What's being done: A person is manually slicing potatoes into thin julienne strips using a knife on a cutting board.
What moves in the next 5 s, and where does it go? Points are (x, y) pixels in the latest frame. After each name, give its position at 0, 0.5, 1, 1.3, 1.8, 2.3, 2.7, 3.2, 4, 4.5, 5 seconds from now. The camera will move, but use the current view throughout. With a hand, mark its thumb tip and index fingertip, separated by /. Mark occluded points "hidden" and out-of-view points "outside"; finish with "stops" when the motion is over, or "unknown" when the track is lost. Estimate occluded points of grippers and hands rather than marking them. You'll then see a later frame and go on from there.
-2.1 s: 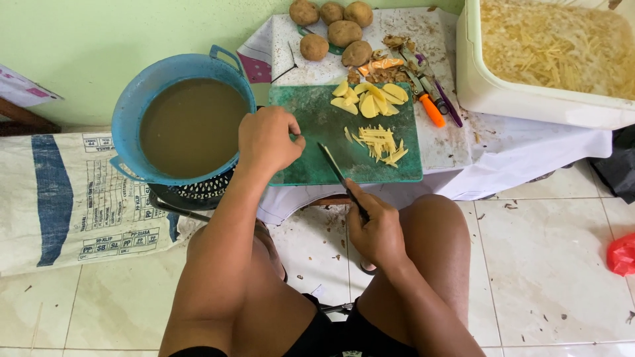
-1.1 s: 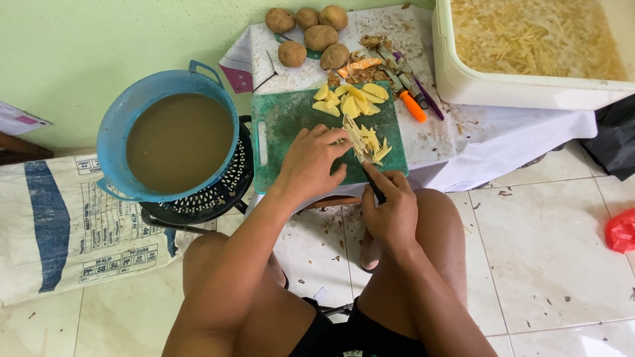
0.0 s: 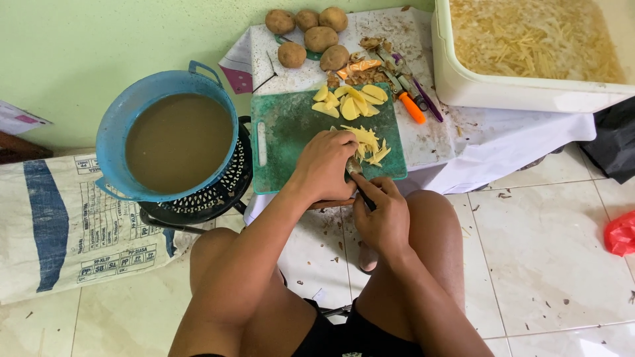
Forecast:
black-handled kitchen knife: (354, 170) (354, 174) (369, 166) (366, 165) (367, 165) (349, 172) (333, 180) (329, 182) (323, 179) (323, 179) (318, 172)
peeled potato slice: (320, 94) (321, 94) (322, 93) (322, 93) (311, 94) (304, 143) (308, 157) stops
left hand: (350, 180)/(357, 150) (332, 138)/(345, 111) (321, 101)/(322, 93) (321, 99)/(324, 87) (304, 87)/(313, 91) (298, 148)/(305, 149) (300, 165)/(307, 162) (296, 161)/(300, 160) stops
right hand: (363, 194)/(353, 173) (361, 196)/(358, 171) (383, 186)/(376, 169) (381, 187)/(373, 169) (380, 184)/(374, 168) (362, 190)/(357, 173) (344, 200)/(337, 178) (337, 201)/(330, 179) (335, 205)/(323, 178) (333, 207)/(322, 179) (330, 199)/(318, 171)

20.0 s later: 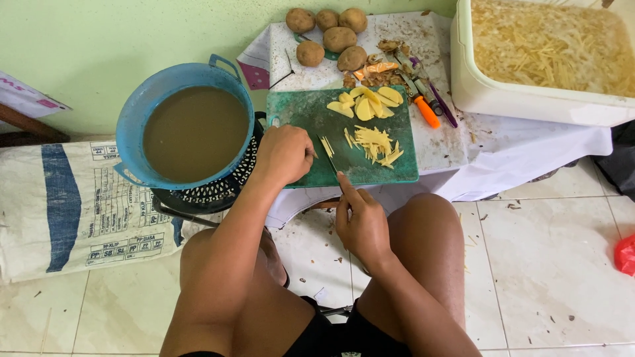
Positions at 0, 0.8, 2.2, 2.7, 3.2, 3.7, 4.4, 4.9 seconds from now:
left hand: (307, 151)/(306, 161) (306, 151)/(302, 163) (306, 154)/(304, 163) (308, 155)/(306, 162) (306, 153)/(302, 163) (303, 152)/(300, 163) (291, 148)/(294, 156) (292, 148)/(296, 158)

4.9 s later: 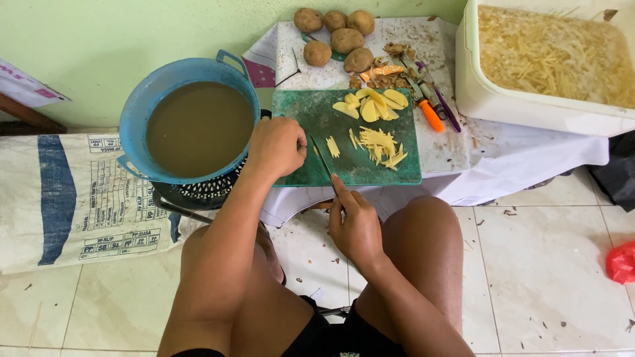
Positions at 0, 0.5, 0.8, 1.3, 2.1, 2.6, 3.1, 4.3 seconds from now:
black-handled kitchen knife: (331, 177) (326, 171) (330, 177) (342, 176) (352, 175) (364, 172) (358, 172) (356, 167)
small bunch of thin potato strips: (332, 147) (332, 147) (332, 147) (333, 147) (343, 144) (370, 140) hidden hidden
left hand: (295, 145)/(299, 155) (300, 146)/(299, 153) (306, 148)/(303, 152) (307, 149)/(302, 150) (298, 137)/(294, 140) (306, 135)/(303, 135) (326, 135)/(323, 126) (336, 144)/(337, 130)
right hand: (339, 202)/(333, 174) (333, 197)/(327, 171) (338, 202)/(332, 175) (351, 200)/(343, 174) (359, 200)/(353, 171) (372, 194)/(367, 167) (366, 197)/(360, 174) (363, 189)/(359, 171)

